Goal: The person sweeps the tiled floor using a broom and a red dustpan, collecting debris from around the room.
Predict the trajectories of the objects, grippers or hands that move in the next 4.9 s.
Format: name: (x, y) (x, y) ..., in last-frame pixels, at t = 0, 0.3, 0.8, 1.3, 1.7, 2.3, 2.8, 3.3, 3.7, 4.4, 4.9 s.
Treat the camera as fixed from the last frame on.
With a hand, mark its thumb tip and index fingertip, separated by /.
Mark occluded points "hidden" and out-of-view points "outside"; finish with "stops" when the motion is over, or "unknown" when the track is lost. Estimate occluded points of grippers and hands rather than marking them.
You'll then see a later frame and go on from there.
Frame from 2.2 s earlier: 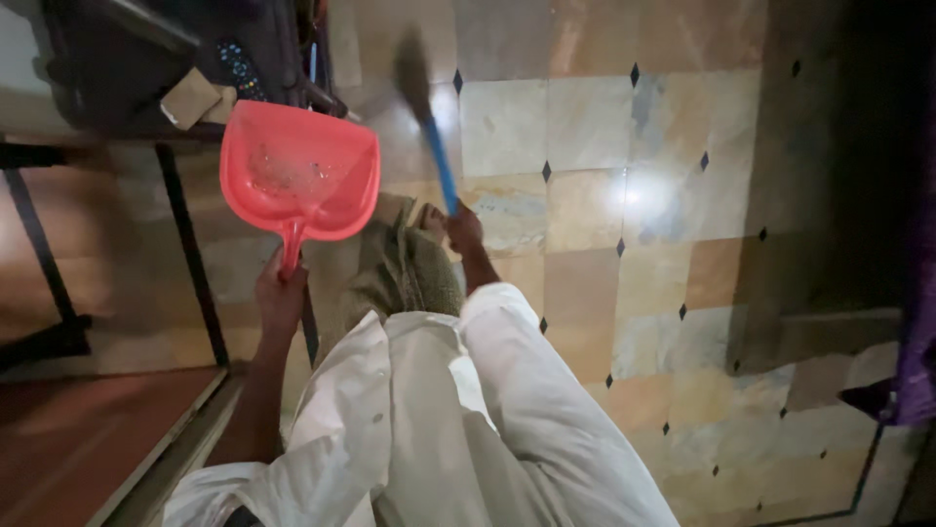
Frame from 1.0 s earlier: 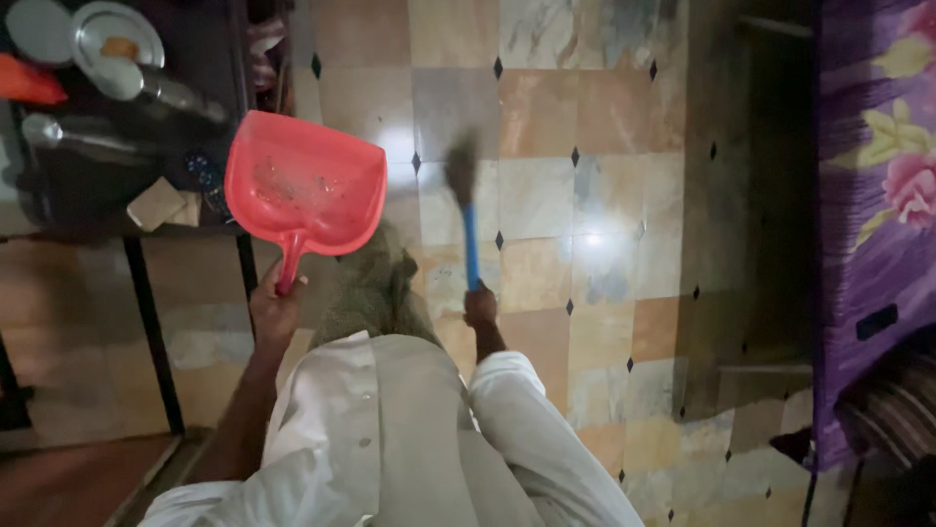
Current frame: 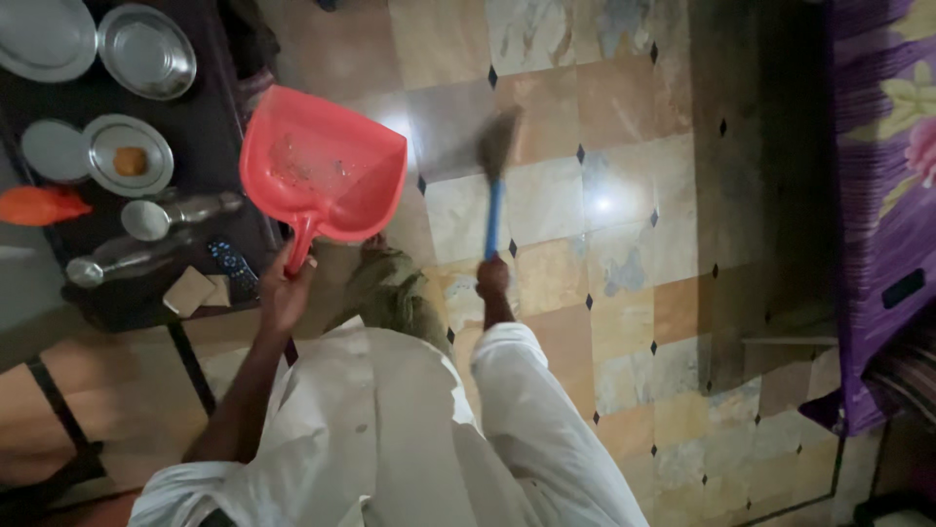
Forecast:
red plastic dustpan: (322, 173) (322, 156) (314, 146) (357, 108) (377, 85) (453, 19) (499, 2) outside outside outside outside
blue-handled grass broom: (496, 193) (530, 197) (410, 108) (573, 193) (493, 15) (621, 217) (566, 52) (634, 186) (668, 108) (675, 224) (657, 54)
left hand: (311, 261)/(297, 236) (310, 244)/(300, 218) (312, 236)/(298, 212) (345, 199)/(335, 175) (370, 181)/(361, 158) (424, 116)/(421, 85) (455, 87)/(455, 58) outside outside (607, 23)/(614, 5) (633, 29)/(638, 4)
right hand: (481, 251)/(483, 249) (497, 261)/(502, 254) (438, 192)/(441, 176) (532, 233)/(535, 233) (496, 114)/(503, 99) (567, 237)/(577, 236) (554, 148)/(569, 135) (597, 216)/(591, 220) (609, 159)/(614, 160) (630, 237)/(625, 243) (615, 128)/(628, 119)

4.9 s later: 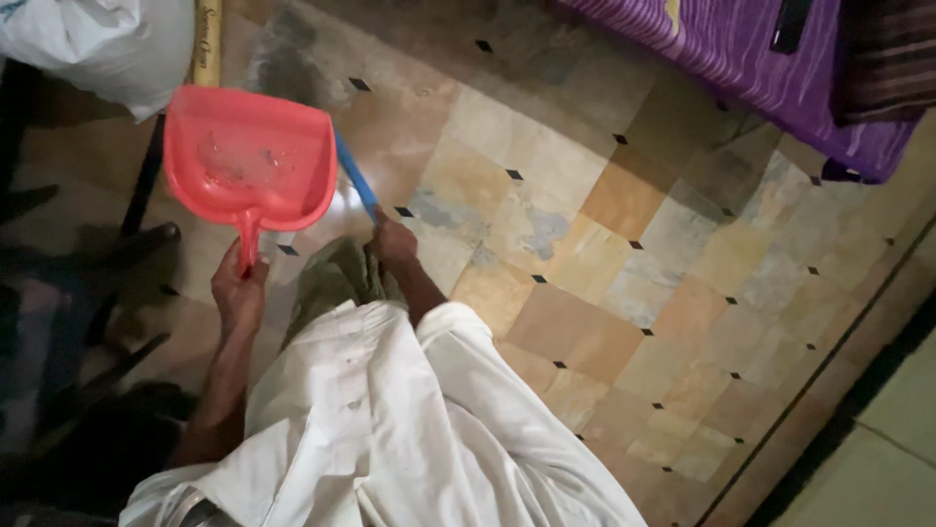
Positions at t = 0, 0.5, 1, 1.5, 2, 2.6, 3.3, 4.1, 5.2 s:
red plastic dustpan: (250, 168) (273, 174) (326, 190) (337, 263) (354, 272) (394, 289) (431, 322) (441, 336) (449, 356)
blue-handled grass broom: (342, 151) (528, 203) (412, 224) (543, 264) (435, 319) (510, 324) (566, 308) (604, 296) (541, 344)
left hand: (264, 260)/(249, 235) (284, 263)/(272, 237) (322, 275)/(313, 250) (333, 340)/(327, 317) (345, 351)/(339, 326) (380, 362)/(377, 340) (427, 391)/(420, 371) (447, 405)/(437, 386) (452, 426)/(443, 406)
right hand: (379, 234)/(384, 209) (515, 267)/(519, 262) (446, 315)/(445, 294) (522, 333)/(534, 322) (480, 373)/(481, 371) (528, 416)/(532, 400) (561, 397)/(568, 379) (578, 379)/(589, 363) (563, 432)/(563, 414)

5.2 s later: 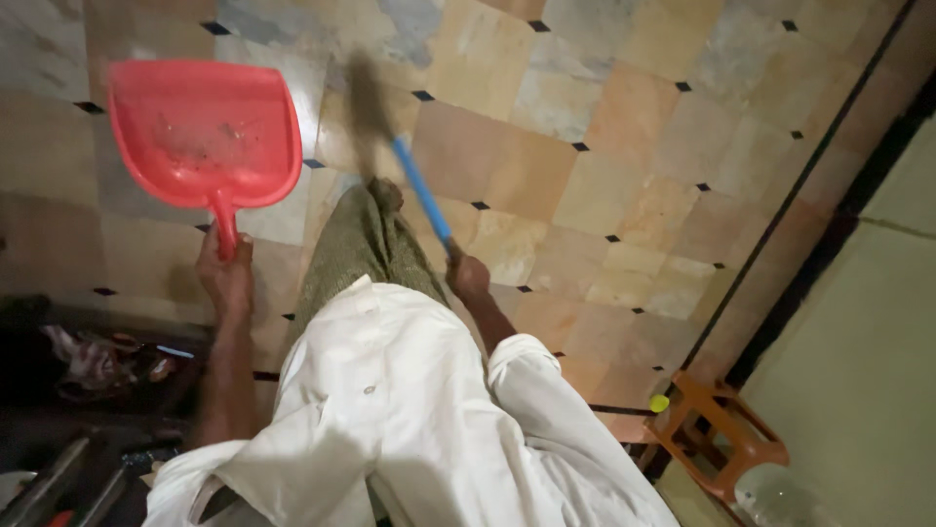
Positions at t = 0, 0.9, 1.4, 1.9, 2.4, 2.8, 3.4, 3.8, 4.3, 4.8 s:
red plastic dustpan: (208, 145) (245, 187) (277, 250) (321, 249) (372, 268) (404, 267) (410, 270) (403, 277) (413, 261) (415, 274)
blue-handled grass broom: (402, 152) (414, 193) (514, 185) (500, 257) (557, 232) (587, 265) (506, 201) (625, 161) (561, 276) (598, 234)
left hand: (249, 240)/(230, 218) (273, 272)/(259, 251) (299, 323)/(286, 304) (343, 322)/(327, 303) (393, 336)/(380, 318) (418, 339)/(405, 319) (430, 342)/(415, 323) (426, 347)/(409, 329) (430, 333)/(416, 315) (433, 343)/(418, 324)
right hand: (452, 255)/(453, 237) (467, 283)/(470, 263) (524, 272)/(531, 255) (549, 323)/(547, 309) (586, 327)/(589, 307) (628, 334)/(625, 314) (549, 270)/(549, 252) (613, 237)/(622, 222) (613, 342)/(608, 321) (610, 334)/(619, 312)

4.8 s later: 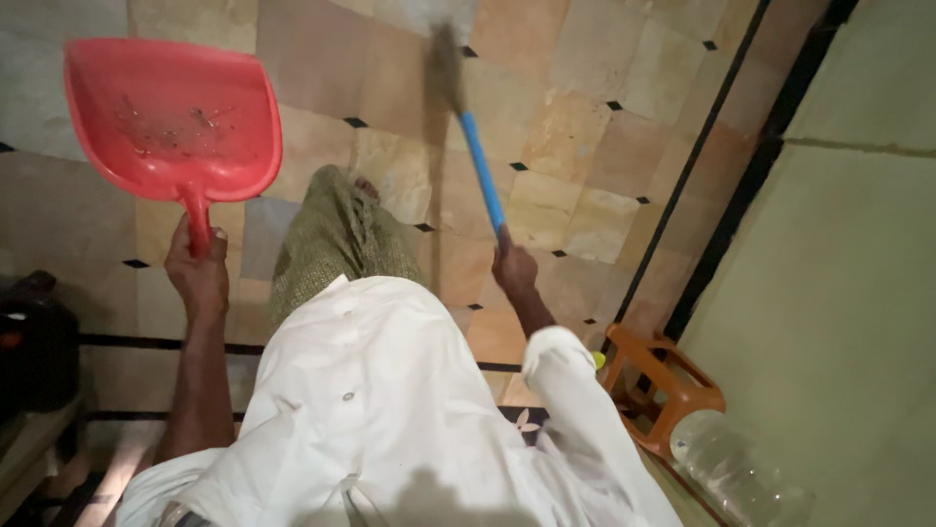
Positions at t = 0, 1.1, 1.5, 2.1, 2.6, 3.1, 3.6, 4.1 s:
red plastic dustpan: (177, 132) (237, 237) (206, 259) (236, 289) (256, 326) (283, 340) (285, 351) (298, 369)
blue-handled grass broom: (469, 126) (363, 229) (491, 207) (386, 285) (518, 223) (519, 274) (426, 263) (476, 217)
left hand: (221, 233)/(199, 208) (264, 313)/(245, 293) (254, 331)/(232, 313) (290, 356)/(268, 337) (315, 380)/(298, 366) (336, 395)/(314, 384) (338, 401)/(317, 390) (346, 417)/(325, 407)
right hand: (497, 250)/(505, 223) (432, 304)/(432, 296) (495, 282)/(504, 265) (456, 323)/(454, 313) (537, 308)/(545, 287) (572, 332)/(566, 313) (496, 328)/(491, 308) (509, 280)/(514, 264)

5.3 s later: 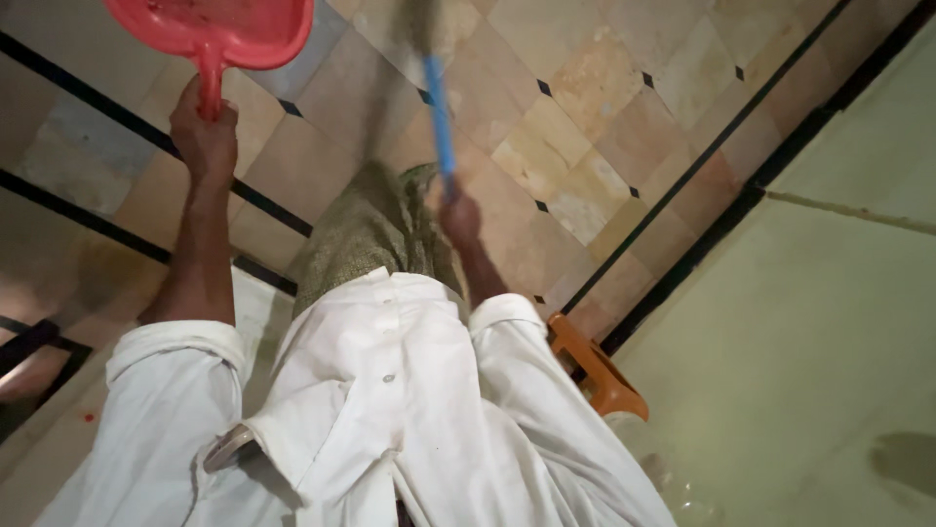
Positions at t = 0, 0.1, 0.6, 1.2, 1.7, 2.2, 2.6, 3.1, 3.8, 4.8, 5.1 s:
red plastic dustpan: (211, 22) (208, 22) (230, 45) (337, 95) (324, 125) (356, 132) (355, 132) (328, 145) (285, 173) (280, 157) (278, 142)
blue-handled grass broom: (433, 73) (360, 84) (468, 100) (460, 96) (453, 93) (566, 141) (410, 200) (553, 183) (474, 235) (523, 172) (440, 158)
left hand: (228, 107)/(211, 71) (226, 107)/(207, 71) (246, 125)/(228, 93) (333, 172)/(317, 140) (344, 198)/(331, 172) (366, 208)/(355, 183) (363, 206)/(355, 181) (333, 206)/(321, 178) (300, 236)/(290, 210) (302, 239)/(286, 213) (299, 229)/(283, 202)
right hand: (443, 191)/(451, 174) (405, 198)/(409, 177) (494, 174)/(497, 170) (677, 61)/(663, 68) (483, 221)/(487, 212) (558, 221)/(562, 208) (483, 280)/(478, 264) (543, 262)/(551, 249) (515, 296)/(513, 281) (517, 246)/(523, 235) (471, 266)/(473, 250)

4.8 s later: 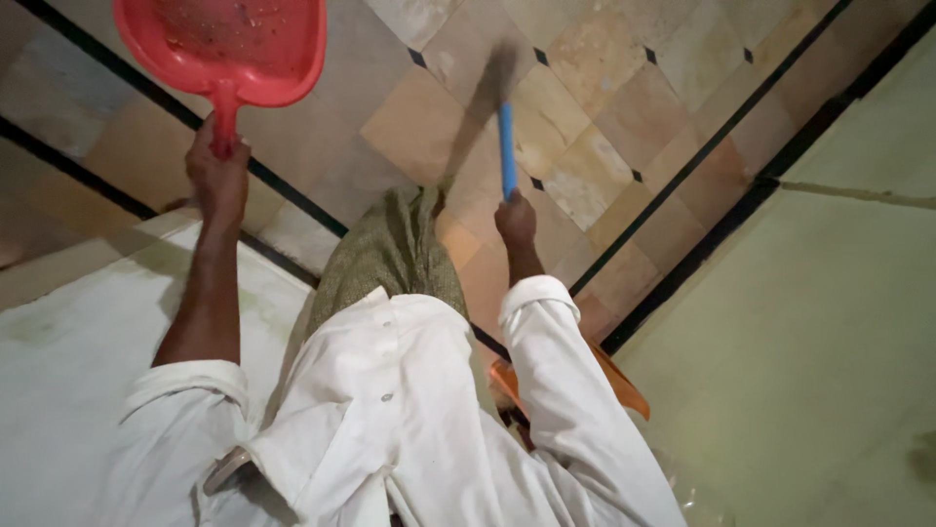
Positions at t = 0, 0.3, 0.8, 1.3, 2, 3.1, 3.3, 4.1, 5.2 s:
red plastic dustpan: (221, 38) (220, 24) outside outside outside outside outside outside outside
blue-handled grass broom: (506, 116) (416, 94) (466, 102) (368, 81) (474, 7) outside outside outside outside
left hand: (245, 142)/(228, 108) (244, 132)/(227, 98) (257, 111)/(236, 78) (268, 88)/(246, 54) (235, 50)/(212, 15) outside outside outside outside
right hand: (499, 199)/(507, 188) (447, 216)/(451, 203) (490, 178)/(489, 170) (435, 172)/(434, 163) (477, 127)/(486, 110) (366, 79)/(373, 75) (356, 69)/(359, 65) (333, 31)/(328, 7) outside

